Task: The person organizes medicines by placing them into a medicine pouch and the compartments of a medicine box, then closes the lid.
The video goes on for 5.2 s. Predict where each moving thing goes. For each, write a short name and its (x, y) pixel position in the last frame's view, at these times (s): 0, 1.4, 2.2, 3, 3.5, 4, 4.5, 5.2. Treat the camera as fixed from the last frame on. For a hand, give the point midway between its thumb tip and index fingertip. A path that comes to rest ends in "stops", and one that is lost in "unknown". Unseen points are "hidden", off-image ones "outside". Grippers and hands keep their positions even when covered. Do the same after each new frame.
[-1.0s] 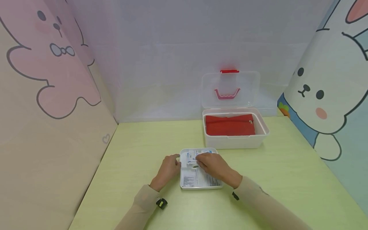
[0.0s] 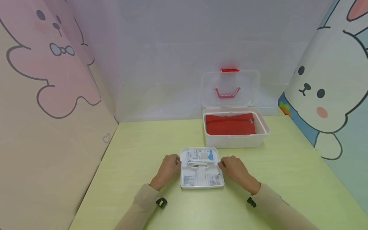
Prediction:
blue and white dressing packet: (200, 155) (198, 161) (194, 168) (193, 172) stops
white compartment tray: (201, 168) (204, 172) (204, 177) stops
left hand: (179, 162) (183, 182) (192, 195) (200, 199) (201, 199) (184, 171) stops
right hand: (220, 167) (218, 159) (209, 157) (202, 156) (204, 153) (219, 163) (224, 174) (223, 171)

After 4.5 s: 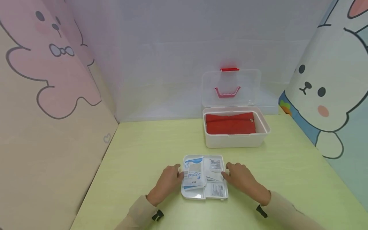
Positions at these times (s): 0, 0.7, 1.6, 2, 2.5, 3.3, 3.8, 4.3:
blue and white dressing packet: (194, 172) (194, 171) (203, 142) (210, 125) (216, 112) stops
white compartment tray: (205, 177) (205, 175) (217, 146) (223, 129) (227, 115) (225, 116) stops
left hand: (182, 171) (182, 170) (191, 143) (198, 128) (203, 117) stops
right hand: (224, 174) (224, 170) (238, 140) (245, 123) (248, 110) (243, 110) (241, 116) (241, 116)

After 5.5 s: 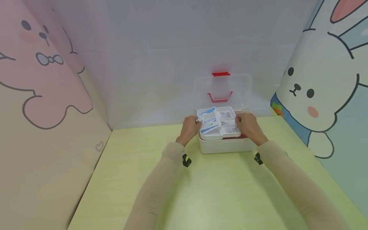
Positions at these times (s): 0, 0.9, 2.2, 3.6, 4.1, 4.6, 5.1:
blue and white dressing packet: (209, 120) (209, 122) (209, 124) (208, 125) (208, 125) (208, 125) (203, 128)
white compartment tray: (219, 123) (219, 124) (219, 125) (218, 126) (218, 126) (218, 126) (213, 129)
white first aid box with clear lid: (228, 139) (228, 139) (228, 139) (228, 139) (228, 139) (231, 132) (228, 136)
left hand: (199, 121) (198, 122) (199, 126) (196, 120) (194, 120) (196, 121) (192, 124)
right hand: (236, 120) (235, 121) (234, 123) (238, 117) (257, 114) (254, 119) (250, 121)

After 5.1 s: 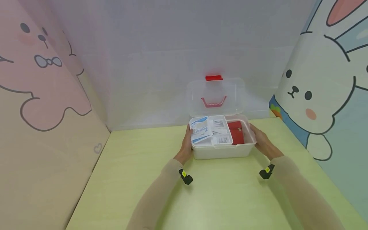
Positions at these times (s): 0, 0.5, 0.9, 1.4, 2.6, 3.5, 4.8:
blue and white dressing packet: (201, 130) (193, 136) (187, 139) (181, 147) (175, 158) stops
white compartment tray: (211, 131) (204, 136) (198, 141) (192, 148) (186, 160) stops
white first aid box with clear lid: (223, 137) (216, 143) (210, 147) (205, 154) (201, 163) stops
left hand: (190, 126) (182, 131) (176, 136) (170, 142) (163, 152) (156, 131) (166, 125)
right hand: (248, 123) (242, 127) (236, 131) (232, 137) (231, 148) (231, 125) (221, 122)

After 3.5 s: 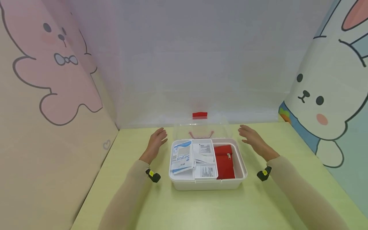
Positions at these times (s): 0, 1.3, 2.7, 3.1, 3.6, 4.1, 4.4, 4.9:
left hand: (164, 130) (174, 125) (169, 115) (168, 118) (169, 124) (169, 132) (172, 139) (171, 147)
right hand: (239, 128) (229, 125) (237, 113) (239, 116) (241, 122) (242, 129) (241, 135) (242, 142)

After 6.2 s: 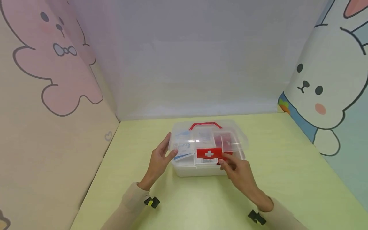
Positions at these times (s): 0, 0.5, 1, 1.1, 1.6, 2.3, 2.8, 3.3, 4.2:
blue and white dressing packet: (184, 145) (184, 145) (184, 145) (184, 145) (184, 145) (184, 145) (184, 145) (184, 145) (186, 135)
white compartment tray: (195, 148) (195, 148) (195, 148) (195, 148) (195, 148) (195, 148) (195, 148) (195, 148) (196, 137)
white first aid box with clear lid: (209, 149) (208, 149) (208, 150) (208, 150) (208, 150) (208, 149) (208, 147) (208, 146) (208, 140)
left hand: (173, 142) (174, 147) (177, 154) (177, 154) unknown
right hand: (219, 161) (218, 168) (218, 175) (218, 176) (221, 172) (209, 160) (210, 159) (210, 157) (233, 141)

